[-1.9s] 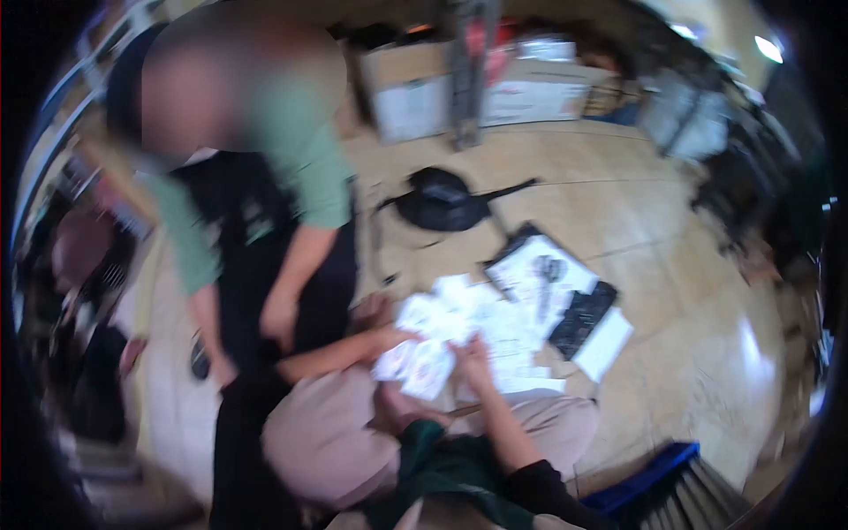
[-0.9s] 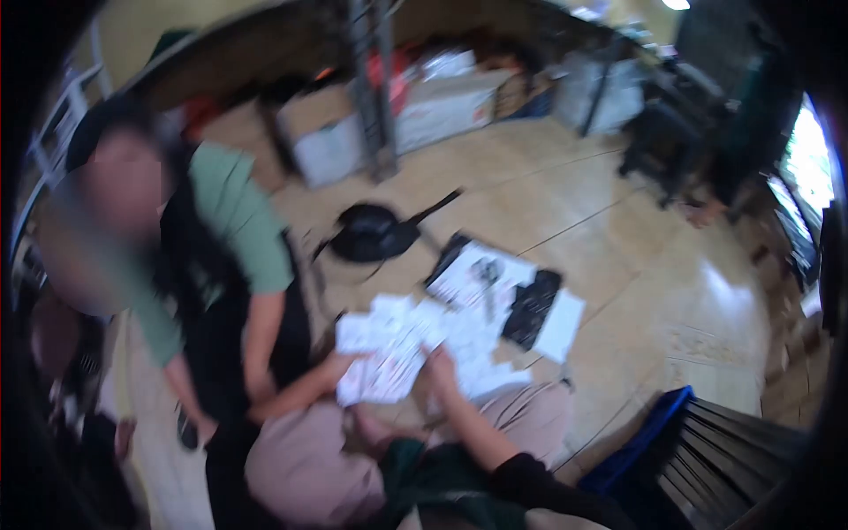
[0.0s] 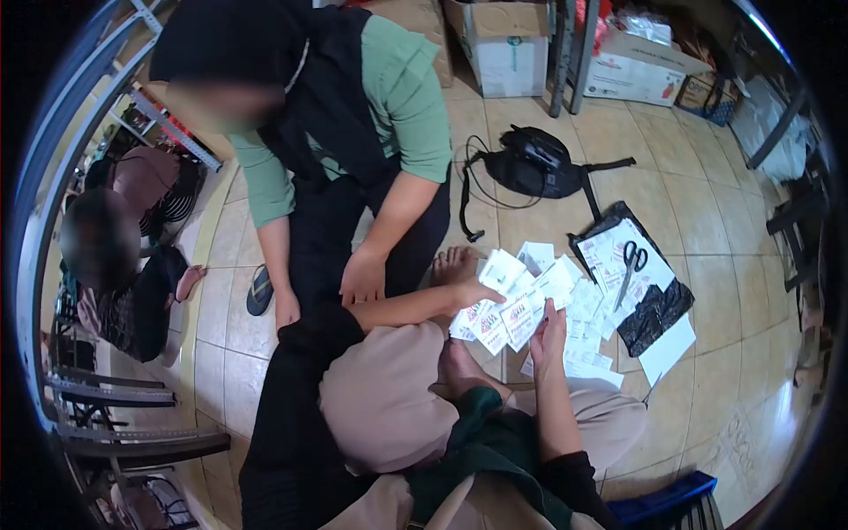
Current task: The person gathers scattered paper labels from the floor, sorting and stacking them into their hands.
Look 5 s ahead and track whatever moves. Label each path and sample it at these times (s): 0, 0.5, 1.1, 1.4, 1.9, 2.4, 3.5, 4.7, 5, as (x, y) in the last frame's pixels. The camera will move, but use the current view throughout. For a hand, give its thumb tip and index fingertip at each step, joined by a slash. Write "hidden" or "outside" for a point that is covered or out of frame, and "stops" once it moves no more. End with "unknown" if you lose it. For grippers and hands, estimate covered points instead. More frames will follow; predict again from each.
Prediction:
stack of white printed paper labels: (510, 307) (505, 305) (496, 301) (485, 297) (482, 294) (472, 320) (480, 303) (480, 296) (472, 291)
left hand: (503, 300)/(501, 279) (492, 287)/(491, 276) (499, 282)/(502, 288) (499, 267)/(503, 278) (491, 271)/(504, 280) (396, 282)/(409, 294) (373, 293)/(384, 304) (492, 264)/(504, 283) (485, 253)/(503, 271)
right hand: (551, 302)/(553, 292) (533, 308)/(534, 296) (533, 301)/(534, 291) (553, 299)/(551, 289) (505, 294)/(511, 283) (520, 278)/(511, 273) (510, 316)/(524, 274) (481, 295)/(488, 282) (485, 301)/(500, 280)

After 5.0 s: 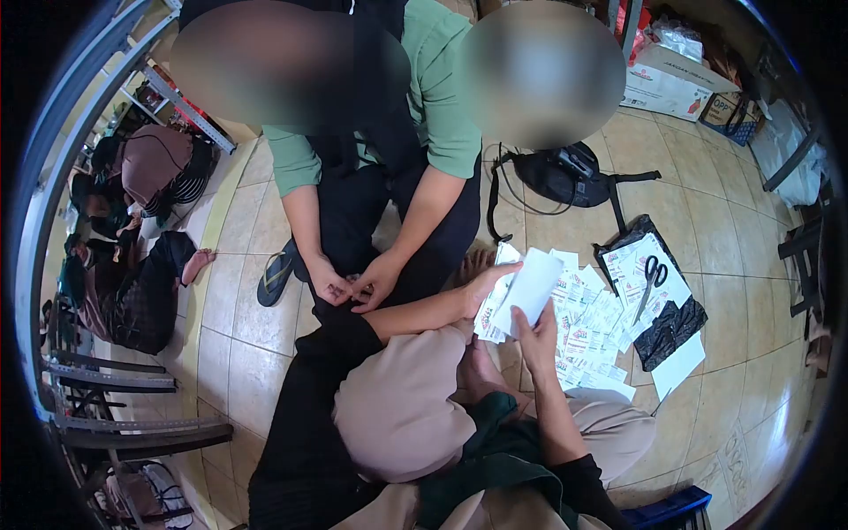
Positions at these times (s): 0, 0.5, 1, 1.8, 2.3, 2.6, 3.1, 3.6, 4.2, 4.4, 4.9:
stack of white printed paper labels: (504, 299) (498, 301) (495, 320) (494, 317) (501, 303) (502, 314) (497, 327) (500, 324) (497, 321) stops
white printed paper label: hidden hidden hidden (551, 290) (555, 282) (510, 310) hidden hidden hidden hidden hidden
left hand: (520, 262)/(535, 280) (502, 247)/(533, 275) (534, 288)/(531, 314) (523, 302)/(517, 319) (522, 264)/(537, 284) (523, 271)/(539, 288) (527, 321)/(528, 335) (528, 317)/(528, 329) (528, 313)/(525, 325) stops
right hand: (517, 311)/(533, 290) (511, 316)/(521, 289) (526, 307)/(542, 290) (532, 289)/(536, 264) (566, 288)/(575, 272) (521, 310)/(564, 278) (539, 345)/(551, 317) (599, 395)/(616, 356) (596, 389)/(609, 359) (598, 378)/(604, 365) (611, 370)/(614, 357)

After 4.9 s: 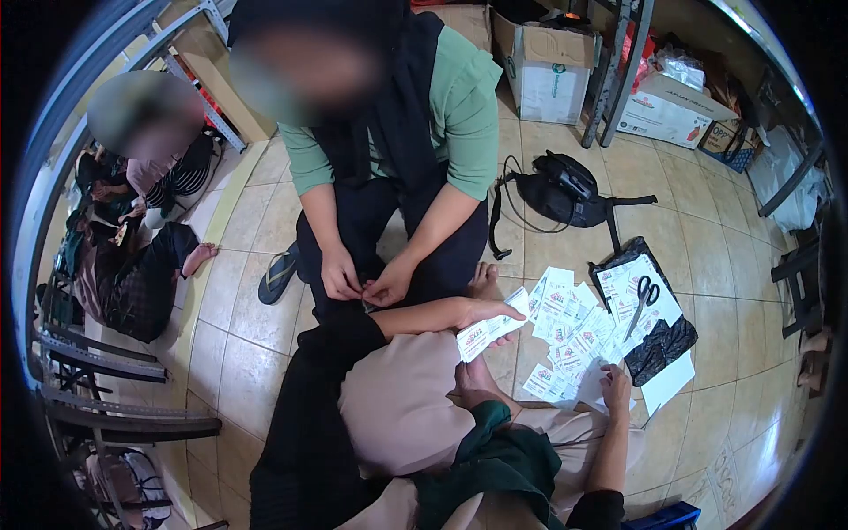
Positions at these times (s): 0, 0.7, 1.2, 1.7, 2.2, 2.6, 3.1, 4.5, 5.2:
small bunch of white printed paper labels: hidden (577, 368) (569, 368) (562, 371) (547, 385) (543, 392) (553, 385) stops
right hand: (601, 383)/(604, 371) (583, 381)/(585, 369) (568, 387)/(582, 351) (564, 387)/(571, 371) (549, 400)/(554, 374) (546, 400)/(549, 380) (579, 379)/(577, 357) (583, 387)/(579, 368) (582, 387)/(579, 369)

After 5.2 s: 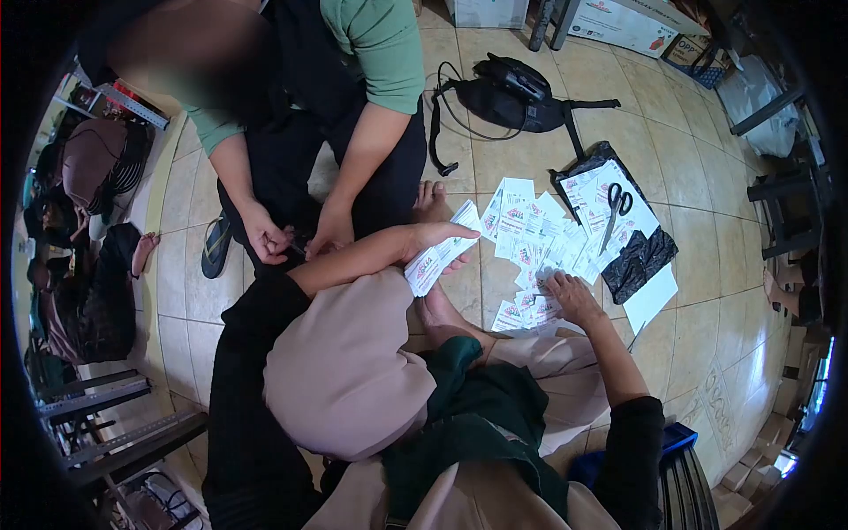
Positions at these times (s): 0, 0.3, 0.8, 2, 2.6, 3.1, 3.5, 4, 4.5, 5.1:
small bunch of white printed paper labels: (531, 306) (532, 309) (531, 315) (508, 321) (506, 324) (506, 324) (558, 272) (558, 289) (549, 293) (543, 296)
right hand: (559, 310)/(553, 289) (555, 313)/(552, 297) (560, 322)/(556, 306) (519, 334)/(523, 308) (512, 341)/(514, 314) (515, 338)/(517, 310) (576, 303)/(582, 289) (558, 307)/(565, 294) (561, 311)/(556, 304) (552, 306)/(547, 296)

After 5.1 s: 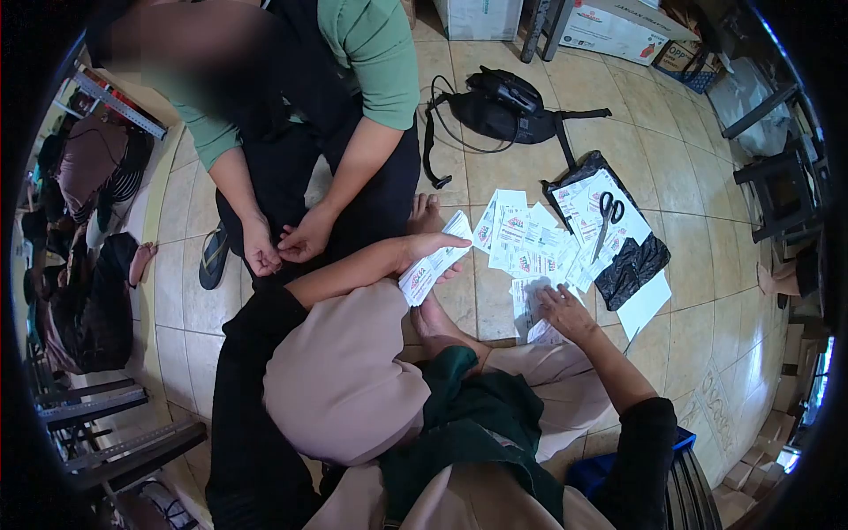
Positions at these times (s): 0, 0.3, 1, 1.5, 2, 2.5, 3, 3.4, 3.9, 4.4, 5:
stack of white printed paper labels: (435, 261) (435, 261) (435, 261) (437, 260) (439, 257) (442, 268) (436, 269) (438, 275) (446, 279) (459, 299) (457, 295)
small bunch of white printed paper labels: (537, 305) (537, 308) (540, 308) (593, 285) (533, 296) (539, 270) (444, 262) hidden hidden hidden hidden
left hand: (467, 243)/(463, 259) (469, 243)/(464, 259) (469, 242)/(464, 259) (471, 241)/(467, 257) (469, 232)/(475, 253) (471, 226)/(489, 266) (449, 209)/(469, 234) (470, 259)/(478, 279) (488, 270)/(488, 279) (489, 316)/(480, 316) (486, 309)/(479, 311)
right hand: (546, 315)/(541, 305) (538, 319)/(530, 304) (536, 318)/(528, 310) (583, 293)/(583, 284) (530, 313)/(550, 303) (540, 279)/(542, 260) (455, 265)/(464, 238) (487, 250)/(492, 224) (468, 325)/(467, 310) (484, 372)/(485, 336) (480, 362)/(482, 335)

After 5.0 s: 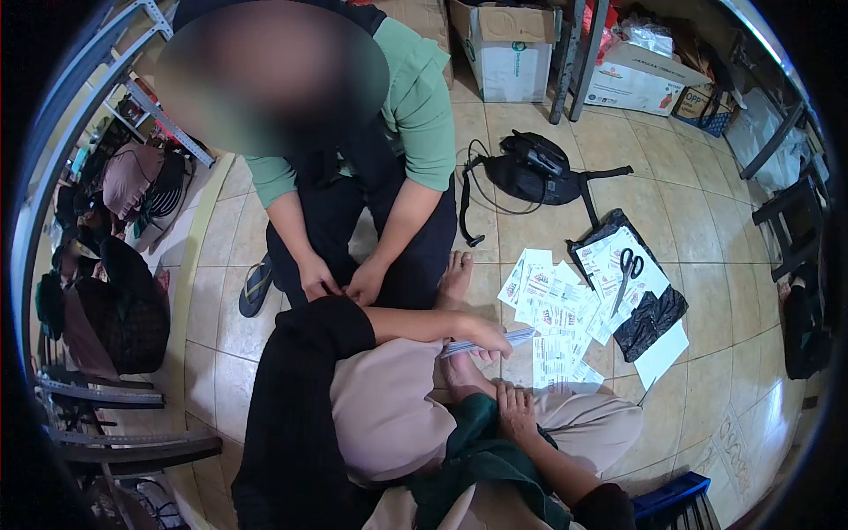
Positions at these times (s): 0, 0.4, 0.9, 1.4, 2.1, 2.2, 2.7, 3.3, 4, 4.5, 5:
white printed paper label: hidden hidden hidden hidden (568, 362) (563, 359) (564, 353) (571, 352) (531, 378) stops
left hand: (509, 357)/(503, 359) (513, 355)/(505, 354) (512, 356)/(504, 354) (511, 352)/(504, 351) (513, 342)/(502, 345) (515, 341)/(503, 345) (511, 336)/(502, 339) stops
right hand: (501, 407)/(504, 382) (497, 416)/(504, 382) (501, 415)/(505, 382) (501, 411)/(504, 380) (562, 369)/(583, 345) (555, 362)/(581, 338) (565, 349)/(575, 339) (583, 363)/(597, 348) (536, 391)/(542, 355) (536, 391)/(542, 360) (536, 389)/(541, 365)

